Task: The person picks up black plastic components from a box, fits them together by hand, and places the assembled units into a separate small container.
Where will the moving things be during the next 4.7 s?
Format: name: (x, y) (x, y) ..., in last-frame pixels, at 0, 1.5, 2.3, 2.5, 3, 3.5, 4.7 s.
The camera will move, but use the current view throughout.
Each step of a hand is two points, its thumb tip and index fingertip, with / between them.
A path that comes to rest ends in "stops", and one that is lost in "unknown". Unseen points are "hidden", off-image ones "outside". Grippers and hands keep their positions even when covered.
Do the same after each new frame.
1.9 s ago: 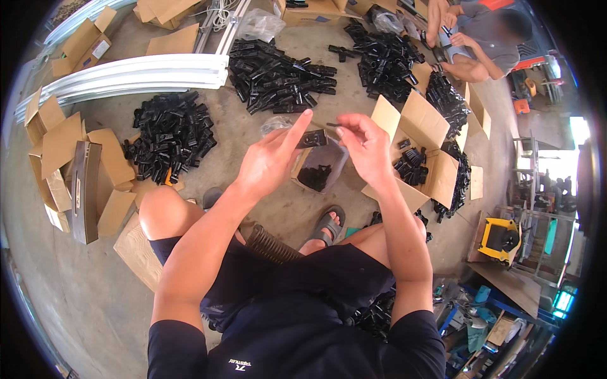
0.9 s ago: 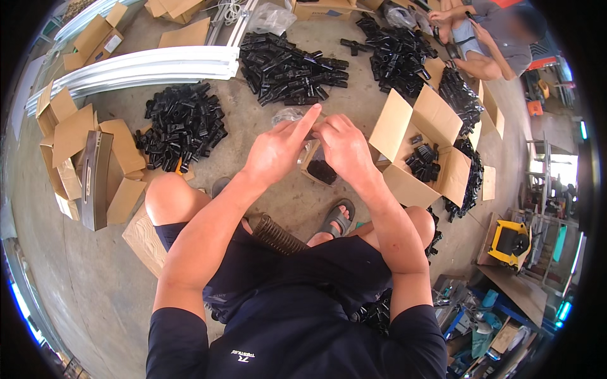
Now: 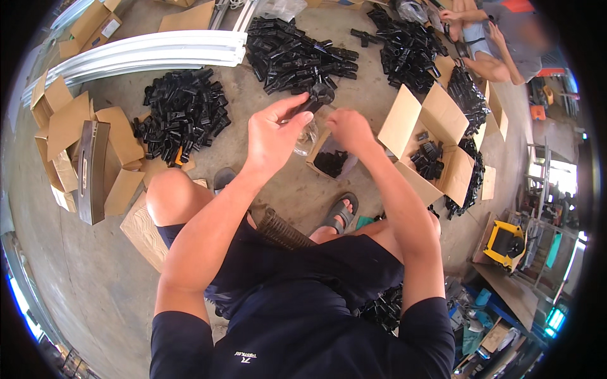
black pipe clamp joint: (313, 99) (340, 103) (342, 98) (340, 97) (347, 106) (347, 106) (342, 109)
left hand: (309, 116)/(304, 96) (328, 115)/(329, 97) (330, 110)/(331, 93) (329, 110)/(330, 93) (337, 119)/(339, 102) (336, 117)/(338, 101) (332, 118)/(333, 103)
right hand: (330, 123)/(331, 124) (353, 121)/(356, 111) (355, 112)/(359, 104) (354, 112)/(356, 104) (357, 110)/(360, 123) (355, 112)/(362, 119) (349, 115)/(355, 118)

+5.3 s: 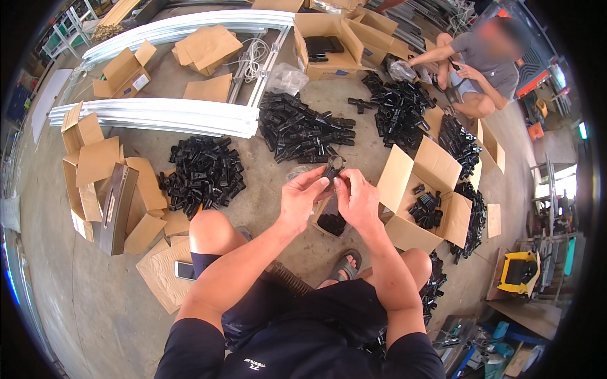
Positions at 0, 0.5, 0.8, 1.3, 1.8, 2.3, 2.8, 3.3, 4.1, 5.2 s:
black pipe clamp joint: (332, 171) (333, 171) (333, 171) (334, 172) (336, 172) (343, 176) (344, 177) (340, 175) hidden hidden
left hand: (325, 180)/(326, 169) (325, 180)/(325, 167) (325, 181)/(326, 168) (326, 182)/(327, 169) (326, 183)/(329, 171) (335, 188)/(335, 172) (337, 188)/(337, 173) (333, 185)/(333, 172) (305, 216)/(305, 202) (308, 246)/(313, 226)
right hand: (339, 178)/(344, 181) (338, 178)/(343, 181) (338, 179)/(343, 180) (340, 178)/(345, 183) (339, 180)/(346, 182) (344, 178)/(342, 178) (348, 179)/(346, 178) (348, 179)/(350, 180) (454, 170)/(445, 171) (404, 210)/(410, 212)

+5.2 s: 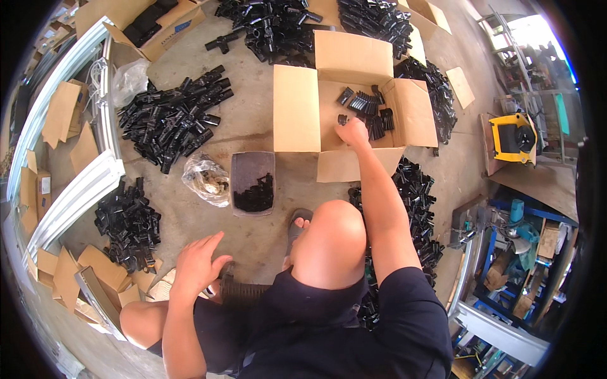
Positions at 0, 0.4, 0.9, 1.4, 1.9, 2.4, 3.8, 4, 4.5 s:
black pipe clamp joint: (343, 120) (250, 147) (224, 175) (203, 200) (186, 209) (182, 201) (184, 225) (183, 227) (189, 230)
left hand: (228, 260)/(221, 234) (201, 229)/(213, 194) (132, 212)/(144, 191) (179, 228)/(180, 210) (178, 211)/(188, 197) (181, 218)/(184, 195) (191, 237)/(182, 214) (192, 240)/(183, 217) (195, 241)/(187, 220)
right hand: (341, 129)/(350, 126) (249, 171)/(244, 141) (74, 261)/(69, 249) (212, 213)/(202, 177) (195, 217)/(190, 192) (188, 215)/(184, 191) (186, 245)/(176, 222) (187, 246)/(175, 223) (193, 246)/(177, 224)

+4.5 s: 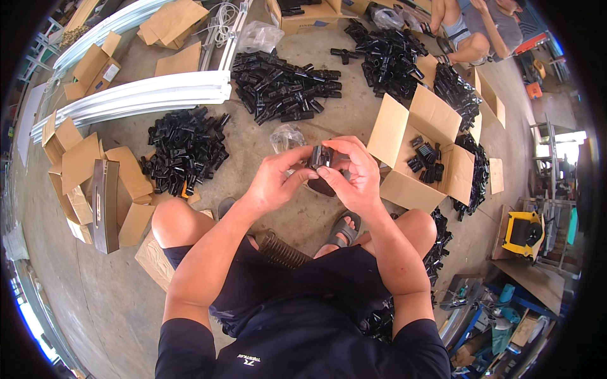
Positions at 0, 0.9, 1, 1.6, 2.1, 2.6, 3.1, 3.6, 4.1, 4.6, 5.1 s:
black pipe clamp joint: (321, 157) (320, 159) (320, 159) (323, 150) (317, 146) (314, 142) (293, 129) (290, 139) (307, 147) (300, 152) (300, 151)
small black bolt: hidden hidden hidden hidden hidden hidden hidden hidden (341, 129) (304, 150) hidden
left hand: (309, 172)/(317, 152) (308, 175)/(316, 154) (310, 175)/(316, 154) (313, 170)/(309, 136) (311, 165)/(310, 142) (307, 159)/(301, 133) (290, 146)/(264, 103) (287, 154)/(275, 111) (296, 160)/(298, 121) (293, 164)/(300, 128) (295, 163)/(301, 126)
right hand: (322, 169)/(325, 144) (320, 171)/(323, 143) (320, 170)/(324, 143) (333, 148)/(333, 131) (325, 146)/(324, 129) (328, 138)/(323, 125) (332, 158)/(337, 156) (331, 166)/(334, 167) (346, 130)/(340, 124) (312, 155)/(310, 149) (307, 154)/(304, 144)

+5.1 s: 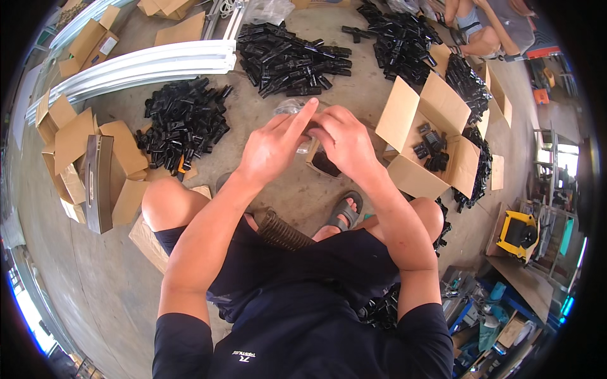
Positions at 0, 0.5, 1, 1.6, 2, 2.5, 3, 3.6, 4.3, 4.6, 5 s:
black pipe clamp joint: (310, 127) (295, 100) (272, 92) (264, 91) (262, 95) (292, 116) (301, 115) (305, 117) (304, 116) (310, 121) (309, 120)
left hand: (304, 140)/(315, 101) (288, 113)/(282, 96) (265, 108)/(259, 93) (261, 104)/(257, 92) (252, 109)/(254, 98) (284, 128)/(282, 114) (292, 127)/(294, 114) (293, 129)/(294, 116) (293, 129)/(295, 115) (299, 133)/(301, 120) (299, 131)/(300, 119)
right hand: (318, 131)/(316, 120) (318, 116)/(319, 117) (307, 139)/(309, 139) (308, 133)/(309, 134) (315, 105)/(310, 98) (321, 131)/(321, 121) (317, 127)/(317, 117) (316, 124)/(321, 124) (315, 126)/(325, 122) stops

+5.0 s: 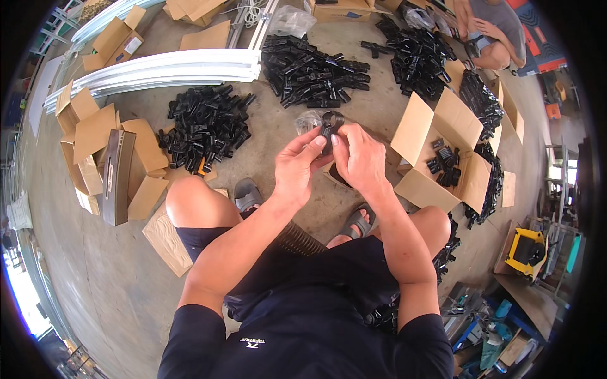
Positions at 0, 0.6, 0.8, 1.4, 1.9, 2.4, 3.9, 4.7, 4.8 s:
black pipe clamp joint: (329, 131) (331, 134) (326, 129) (329, 133) (221, 121) hidden hidden hidden hidden
black clamp half shell: hidden hidden hidden hidden hidden hidden (376, 146) (354, 131) (357, 131)
black clamp half shell: hidden hidden hidden hidden hidden hidden (365, 159) (312, 149) (309, 153)
left hand: (320, 141)/(321, 129) (321, 143)/(322, 131) (318, 139)/(318, 129) (321, 140)/(321, 131) (241, 128)/(232, 131) (306, 149)/(314, 154) (359, 149)/(377, 151) (321, 138)/(326, 141) (318, 139)/(319, 142)
right hand: (331, 139)/(342, 135) (333, 138)/(343, 137) (337, 137)/(346, 137) (335, 138)/(342, 138) (319, 144)/(335, 152) (496, 136)/(485, 141) (383, 154)/(383, 139) (365, 124)/(356, 117) (369, 122)/(359, 115)

